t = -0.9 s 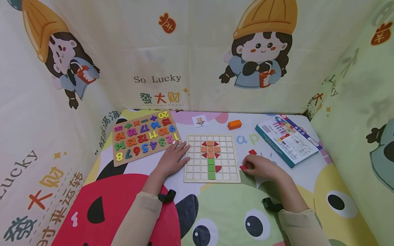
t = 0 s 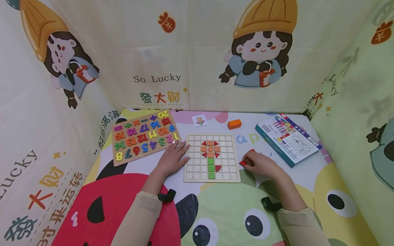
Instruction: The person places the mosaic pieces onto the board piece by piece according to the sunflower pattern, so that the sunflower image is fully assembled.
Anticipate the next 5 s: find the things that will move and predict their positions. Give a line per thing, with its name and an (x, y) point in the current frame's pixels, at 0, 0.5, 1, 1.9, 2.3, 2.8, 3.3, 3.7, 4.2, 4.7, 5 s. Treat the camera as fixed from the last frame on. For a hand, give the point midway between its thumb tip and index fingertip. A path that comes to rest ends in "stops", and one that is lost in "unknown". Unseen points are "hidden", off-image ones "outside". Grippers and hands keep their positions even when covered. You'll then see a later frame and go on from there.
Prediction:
red quarter-circle mosaic piece: (243, 163) (243, 163) (233, 158) (218, 162) stops
right hand: (244, 166) (245, 166) (235, 161) (219, 164) (219, 164) (221, 163) (240, 158) (256, 159) (260, 164) (260, 163) (259, 161)

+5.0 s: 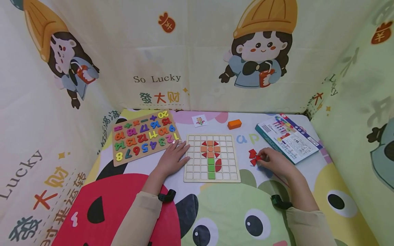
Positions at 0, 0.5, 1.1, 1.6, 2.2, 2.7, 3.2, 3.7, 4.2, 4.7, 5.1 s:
red quarter-circle mosaic piece: (258, 158) (244, 155) (227, 159) (224, 161) stops
right hand: (259, 161) (244, 158) (228, 161) (224, 164) (226, 162) (248, 157) (253, 162) (254, 165) (253, 163) (259, 164) (258, 165)

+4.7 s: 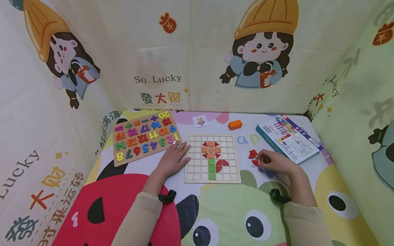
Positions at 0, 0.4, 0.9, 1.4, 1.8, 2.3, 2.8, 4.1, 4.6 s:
red quarter-circle mosaic piece: (255, 163) (255, 163) (249, 159) (231, 158) (217, 162) (206, 168) stops
right hand: (260, 164) (259, 165) (253, 163) (234, 162) (219, 166) (207, 172) (206, 172) (249, 152) (256, 153)

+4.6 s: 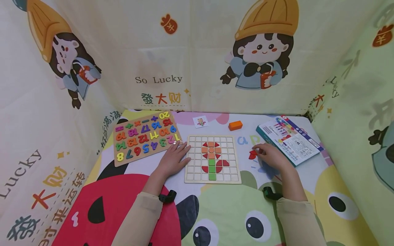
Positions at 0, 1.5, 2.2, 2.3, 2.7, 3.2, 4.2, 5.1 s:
red quarter-circle mosaic piece: (253, 152) (253, 153) (255, 152) (254, 151) (247, 149) (227, 151) (205, 160) (204, 162)
right hand: (256, 153) (256, 154) (255, 155) (254, 155) (247, 152) (226, 155) (203, 164) (204, 164)

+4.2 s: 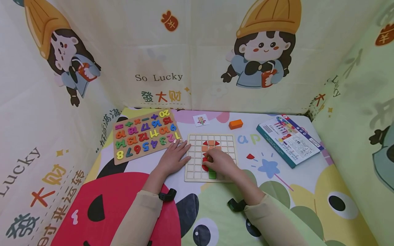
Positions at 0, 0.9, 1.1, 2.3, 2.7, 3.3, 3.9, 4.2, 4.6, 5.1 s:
red quarter-circle mosaic piece: (250, 156) (250, 156) (250, 156) (250, 156) (250, 156) (249, 156) (248, 154) (248, 155) (248, 154) (236, 151)
right hand: (204, 163) (204, 163) (204, 163) (239, 153) (251, 156) (250, 158) (250, 156) (249, 157) (250, 156) (237, 154)

